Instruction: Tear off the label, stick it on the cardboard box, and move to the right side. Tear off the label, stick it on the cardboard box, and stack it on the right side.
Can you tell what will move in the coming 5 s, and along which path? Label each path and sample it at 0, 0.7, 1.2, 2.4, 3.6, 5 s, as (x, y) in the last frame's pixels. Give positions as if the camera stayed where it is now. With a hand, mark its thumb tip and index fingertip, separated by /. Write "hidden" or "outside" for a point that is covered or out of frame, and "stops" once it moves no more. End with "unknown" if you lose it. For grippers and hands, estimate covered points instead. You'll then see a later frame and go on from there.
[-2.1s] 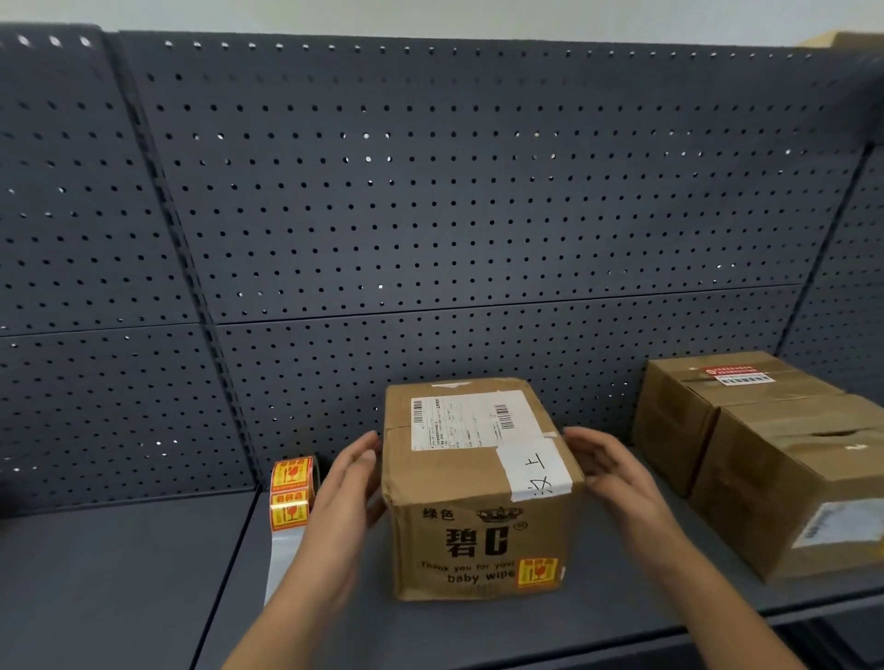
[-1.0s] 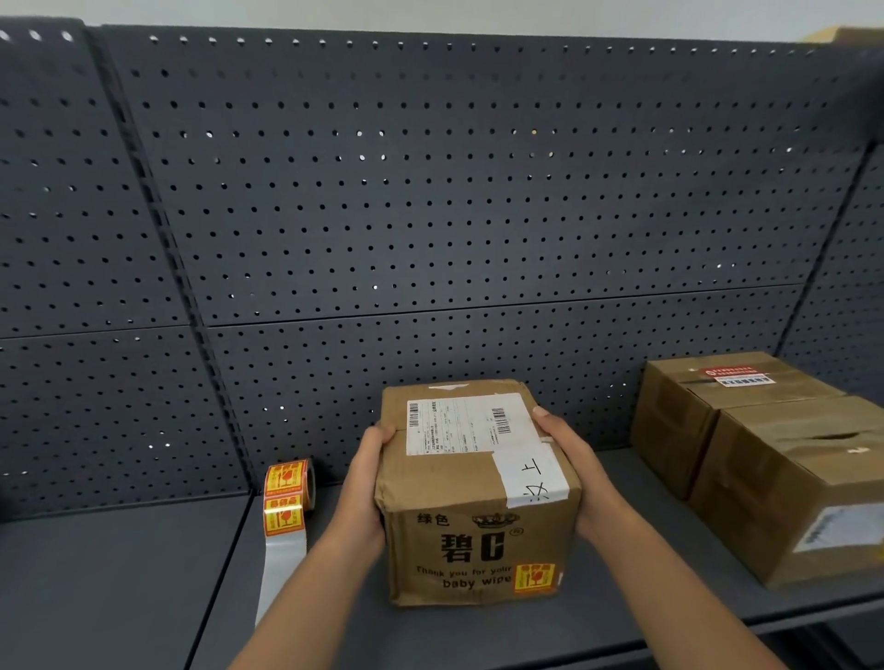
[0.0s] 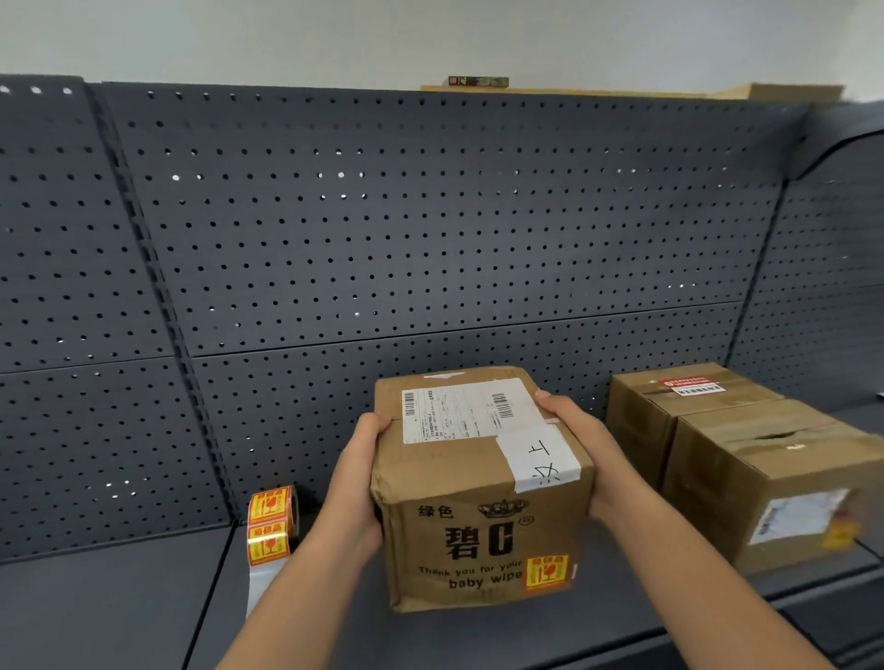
baby wipe cardboard box: (478, 488) (594, 472) (602, 474) (575, 466) stops
left hand: (391, 416)/(416, 426) (521, 399)/(541, 404) (543, 407)/(552, 413) (518, 401)/(518, 400) (136, 542)/(132, 495) outside
right hand: (535, 398)/(517, 413) (646, 383)/(631, 398) (651, 394)/(638, 395) (643, 385)/(638, 389) (323, 490)/(319, 452) outside

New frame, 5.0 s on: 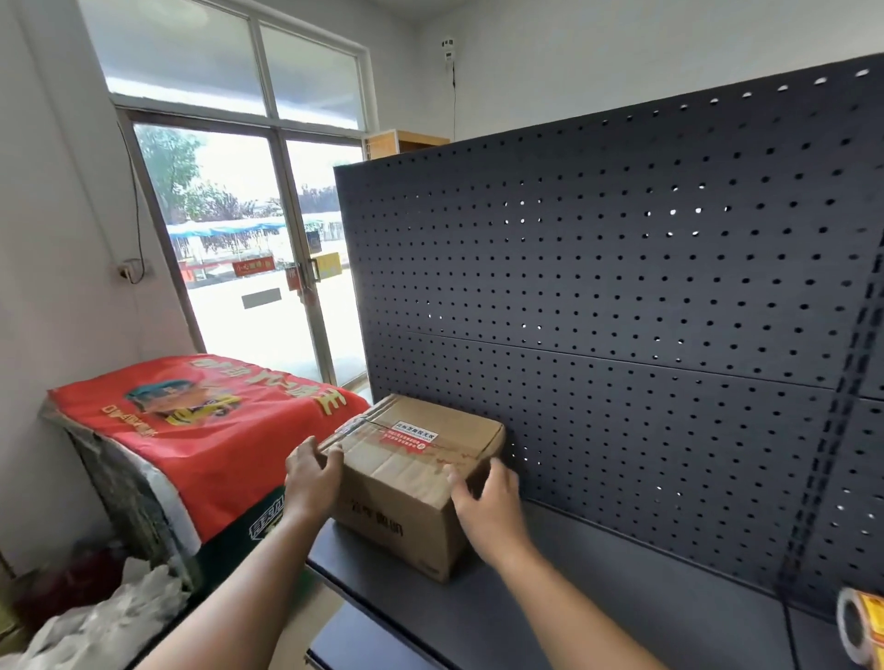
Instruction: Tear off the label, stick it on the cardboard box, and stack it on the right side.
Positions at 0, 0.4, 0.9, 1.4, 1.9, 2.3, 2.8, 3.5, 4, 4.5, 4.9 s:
cardboard box with green stripe and red-printed tape: (412, 483) (418, 487) (451, 507) (542, 558) (832, 619) outside outside outside outside outside outside
left hand: (339, 447)/(317, 439) (348, 453)/(346, 466) (372, 474)/(368, 491) (445, 511)/(464, 523) (674, 547)/(709, 552) outside outside outside outside outside outside
right hand: (450, 468)/(490, 455) (456, 472)/(486, 474) (510, 474)/(531, 473) (637, 528)/(618, 526) outside outside outside outside outside unknown

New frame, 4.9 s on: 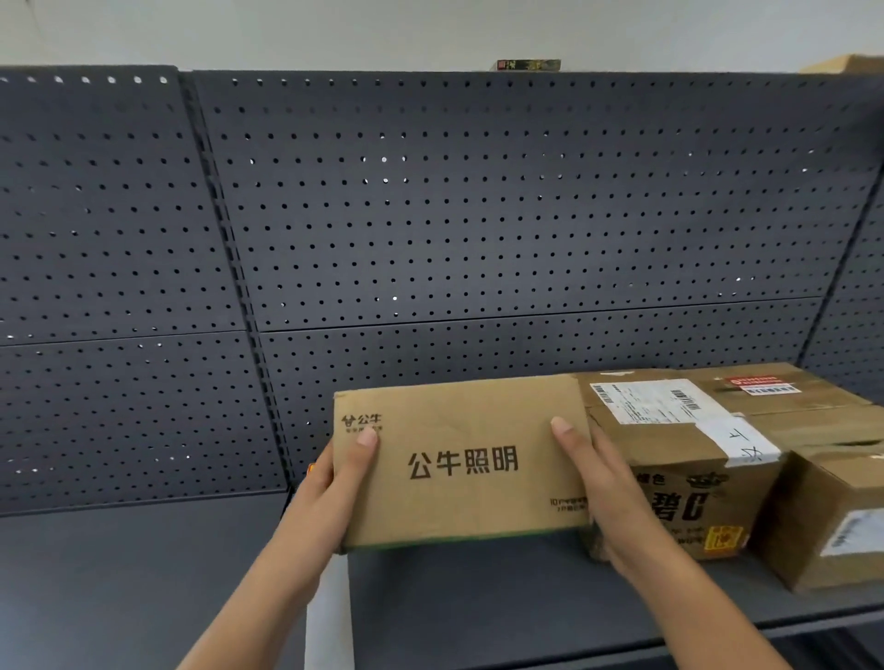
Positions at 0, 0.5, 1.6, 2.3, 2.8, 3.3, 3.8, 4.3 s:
cardboard box with green stripe and red-printed tape: (464, 460) (472, 483) (464, 477) (480, 470) stops
roll of yellow-red fragile labels: (311, 471) (311, 471) (311, 471) (311, 471) (320, 495) (321, 503) stops
left hand: (370, 435)/(388, 436) (398, 421)/(405, 443) (356, 391)/(364, 399) (321, 521)/(296, 512) (311, 530)/(304, 507) (294, 552)/(284, 513) (289, 557)/(295, 528) (288, 555)/(285, 524)
right hand: (557, 422)/(548, 402) (544, 404)/(533, 421) (528, 397)/(521, 384) (359, 539)/(329, 520) (316, 559)/(301, 530) (307, 552)/(300, 529) (297, 543)/(291, 528) (302, 542)/(296, 533)

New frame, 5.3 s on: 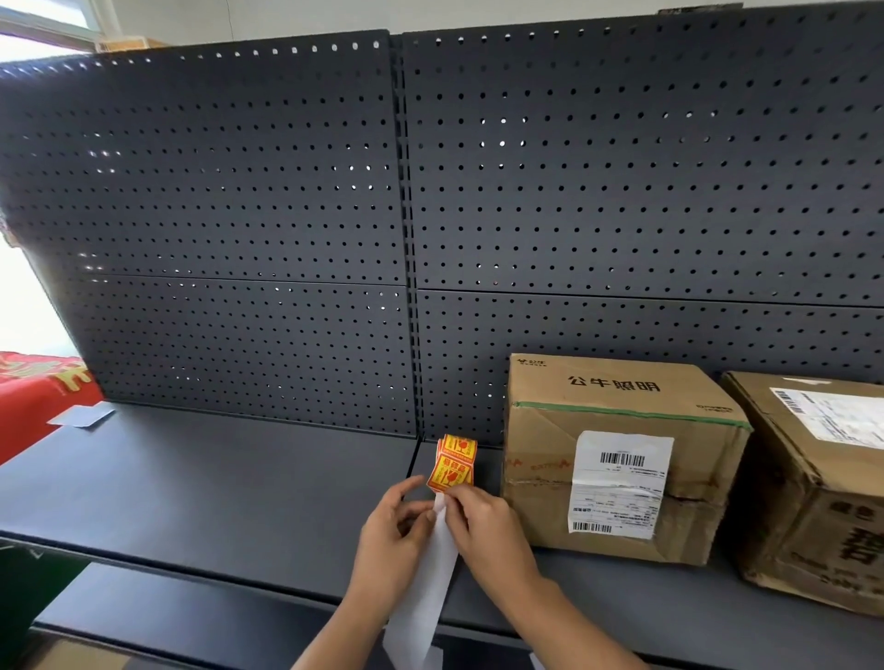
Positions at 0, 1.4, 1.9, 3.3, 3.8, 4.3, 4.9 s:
roll of yellow-red fragile labels: (454, 463) (456, 463) hidden (471, 470) stops
single yellow-red fragile sticker: (450, 474) (498, 442) (503, 434) (687, 409) (724, 373) (705, 394) (699, 401)
left hand: (430, 511)/(425, 479) (454, 472)/(467, 484) (493, 446)/(500, 454) (684, 405)/(678, 400) (735, 368)/(708, 367) (709, 381)/(698, 378) (702, 392)/(698, 384)
right hand: (446, 497)/(440, 495) (520, 447)/(515, 443) (511, 467)/(508, 450) (730, 417)/(731, 414) (764, 369)/(791, 350) (734, 391)/(745, 382) (729, 399)/(729, 392)

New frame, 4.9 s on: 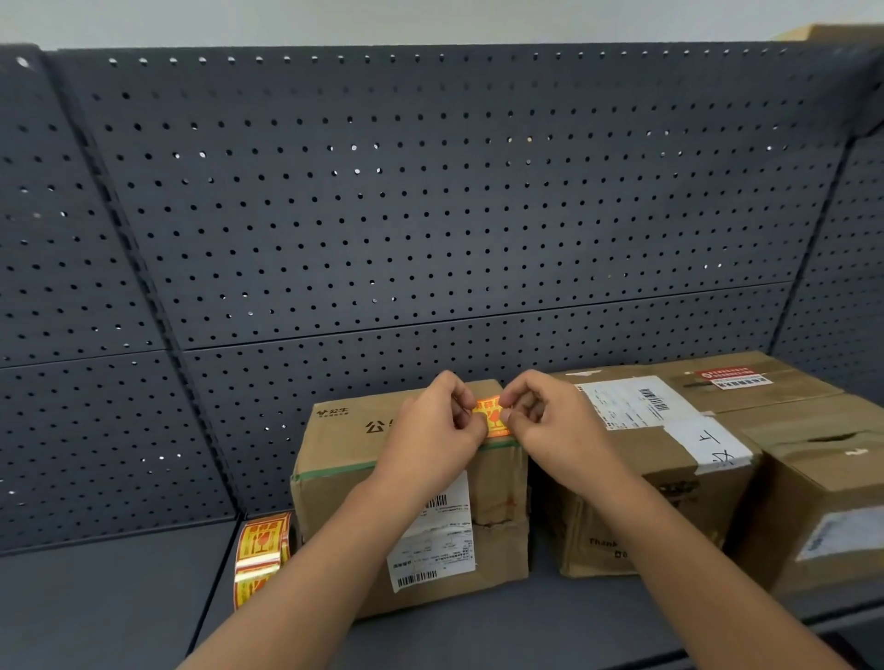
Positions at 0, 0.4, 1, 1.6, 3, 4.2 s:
single yellow-red fragile sticker: (492, 416) (490, 422) (489, 425) (491, 433) (495, 437) (498, 447)
right hand: (507, 413)/(502, 408) (504, 419)/(500, 415) (506, 422)/(502, 419) (516, 425)/(503, 401) (503, 404)/(506, 409) (500, 414)/(505, 428)

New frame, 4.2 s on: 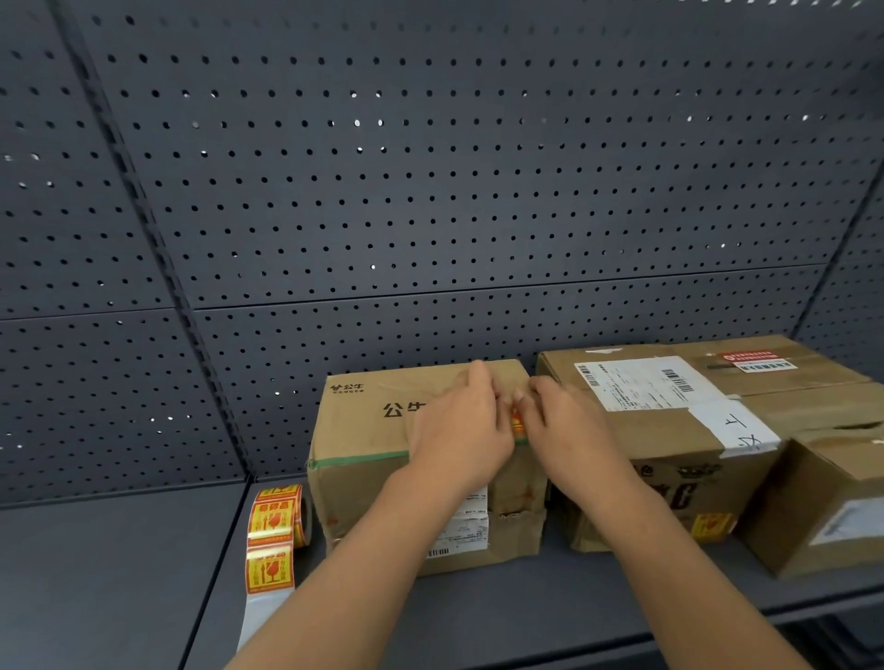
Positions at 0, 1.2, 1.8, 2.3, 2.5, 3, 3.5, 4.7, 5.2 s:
cardboard box with green stripe and red-printed tape: (425, 470) (430, 468) (441, 444) (441, 464) (441, 464) (432, 471) (434, 469) (447, 463) (463, 475)
single yellow-red fragile sticker: (518, 421) (507, 402) (507, 402) hidden hidden hidden hidden hidden hidden
left hand: (507, 388)/(493, 394) (339, 403)/(338, 392) (310, 467)/(334, 467) (335, 498)/(362, 500) (333, 496)/(363, 504) (340, 359)/(331, 352) (363, 385)/(362, 369) (305, 496)/(342, 492) (326, 506)/(352, 505)
right hand: (522, 388)/(525, 402) (517, 398)/(514, 389) (393, 383)/(441, 318) (286, 452)/(347, 398) (280, 449)/(338, 394) (491, 370)/(510, 354) (498, 373)/(483, 396) (267, 451)/(337, 355) (306, 457)/(355, 409)

